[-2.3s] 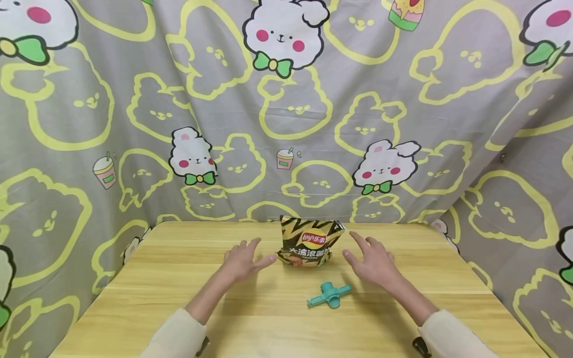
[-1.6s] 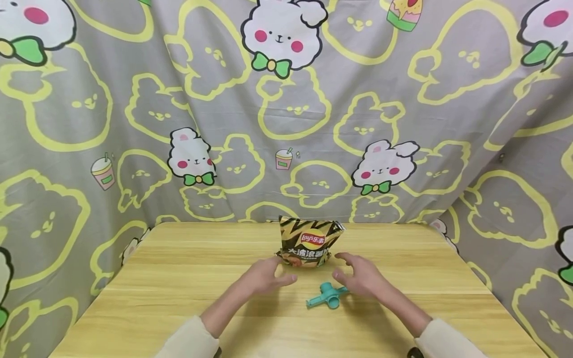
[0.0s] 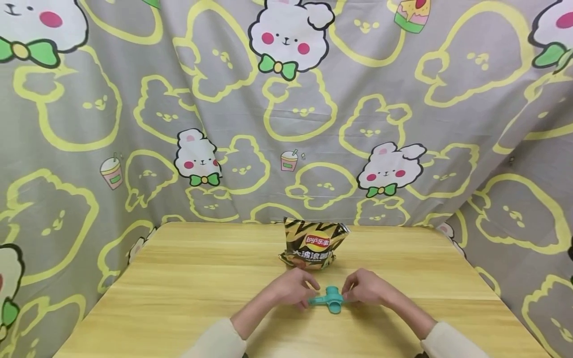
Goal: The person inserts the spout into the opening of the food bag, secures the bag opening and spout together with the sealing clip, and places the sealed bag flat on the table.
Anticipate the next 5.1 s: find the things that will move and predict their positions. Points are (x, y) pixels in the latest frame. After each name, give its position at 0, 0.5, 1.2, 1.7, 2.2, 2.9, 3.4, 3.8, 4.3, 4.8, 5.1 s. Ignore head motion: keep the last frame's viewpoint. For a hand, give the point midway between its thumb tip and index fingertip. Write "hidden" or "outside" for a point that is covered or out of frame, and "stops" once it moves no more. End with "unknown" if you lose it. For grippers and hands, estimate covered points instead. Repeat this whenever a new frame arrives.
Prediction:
teal capped spout: (333, 297) (334, 297) (327, 285) (325, 282) (325, 282) (324, 280) (326, 284) (327, 283) (328, 281) (330, 278) (331, 275)
teal sealing clip: (330, 299) (331, 299) (325, 287) (323, 284) (327, 285) (326, 283) (327, 287) (328, 287) (328, 287) (328, 285) (324, 286)
left hand: (317, 296) (317, 294) (312, 286) (312, 277) (313, 274) (309, 274) (310, 278) stops
right hand: (345, 301) (350, 304) (341, 295) (336, 294) (325, 277) (323, 277) (327, 283) (329, 282) (330, 282) (330, 277) (331, 275)

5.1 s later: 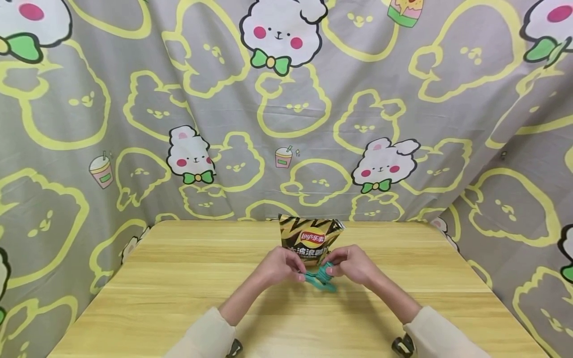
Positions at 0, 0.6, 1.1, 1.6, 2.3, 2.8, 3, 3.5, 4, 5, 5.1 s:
teal capped spout: (326, 271) (330, 272) (330, 272) (331, 272) (331, 271) (332, 270) (333, 268) (341, 249) (347, 224) (342, 222) (342, 222)
left hand: (306, 280) (297, 291) (300, 290) (306, 276) (321, 228) (322, 217) (319, 220) stops
right hand: (326, 271) (330, 270) (330, 271) (331, 271) (331, 270) (332, 269) (334, 267) (341, 247) (349, 221) (344, 221) (344, 221)

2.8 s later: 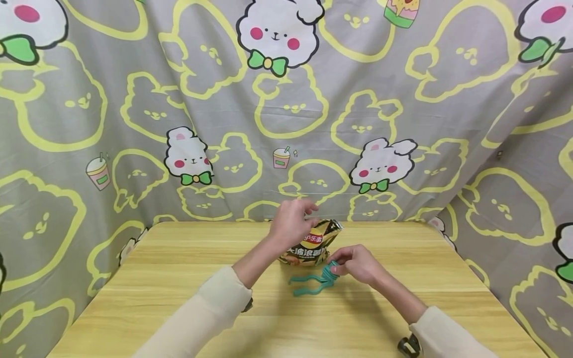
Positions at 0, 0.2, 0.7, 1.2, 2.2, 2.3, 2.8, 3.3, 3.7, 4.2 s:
teal capped spout: (330, 271) (331, 268) (339, 249) (345, 224) (340, 222) stops
right hand: (330, 269) (332, 267) (338, 247) (346, 221) (341, 221) (341, 221) (341, 222) (340, 225) stops

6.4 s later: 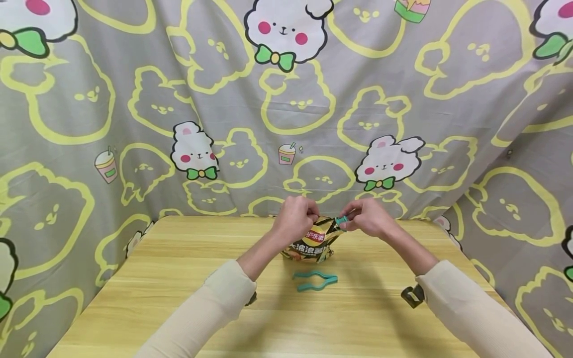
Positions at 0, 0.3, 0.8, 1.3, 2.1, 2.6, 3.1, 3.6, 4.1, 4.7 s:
right hand: (342, 224) (342, 223) (341, 223) (339, 224) (341, 224) (342, 224) (342, 224) (348, 229) (352, 251) (333, 277)

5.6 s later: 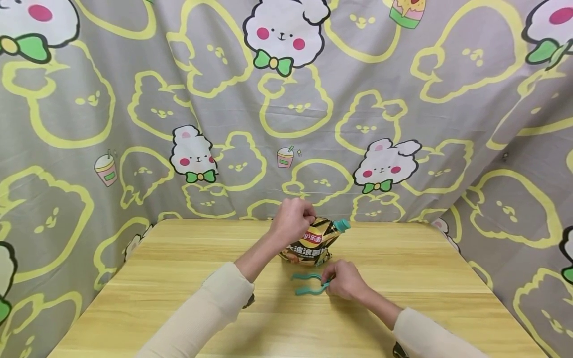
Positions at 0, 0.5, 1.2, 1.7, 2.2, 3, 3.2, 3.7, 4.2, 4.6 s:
teal sealing clip: (313, 284) (313, 284) (320, 274) (336, 260) (355, 251) (354, 239) (349, 236) (338, 230) (334, 226) (334, 225)
right hand: (329, 291) (328, 291) (334, 280) (352, 268) (369, 259) (368, 251) (362, 248) (350, 242) (347, 240) (348, 238)

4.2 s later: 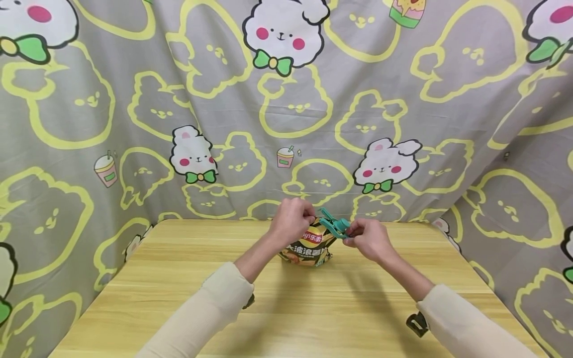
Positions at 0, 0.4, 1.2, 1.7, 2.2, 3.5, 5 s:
left hand: (315, 221) (315, 220) (314, 219) (317, 218) (329, 222) (326, 219) (332, 218)
right hand: (347, 240) (348, 238) (344, 235) (344, 236) (344, 236) (328, 228) (332, 226)

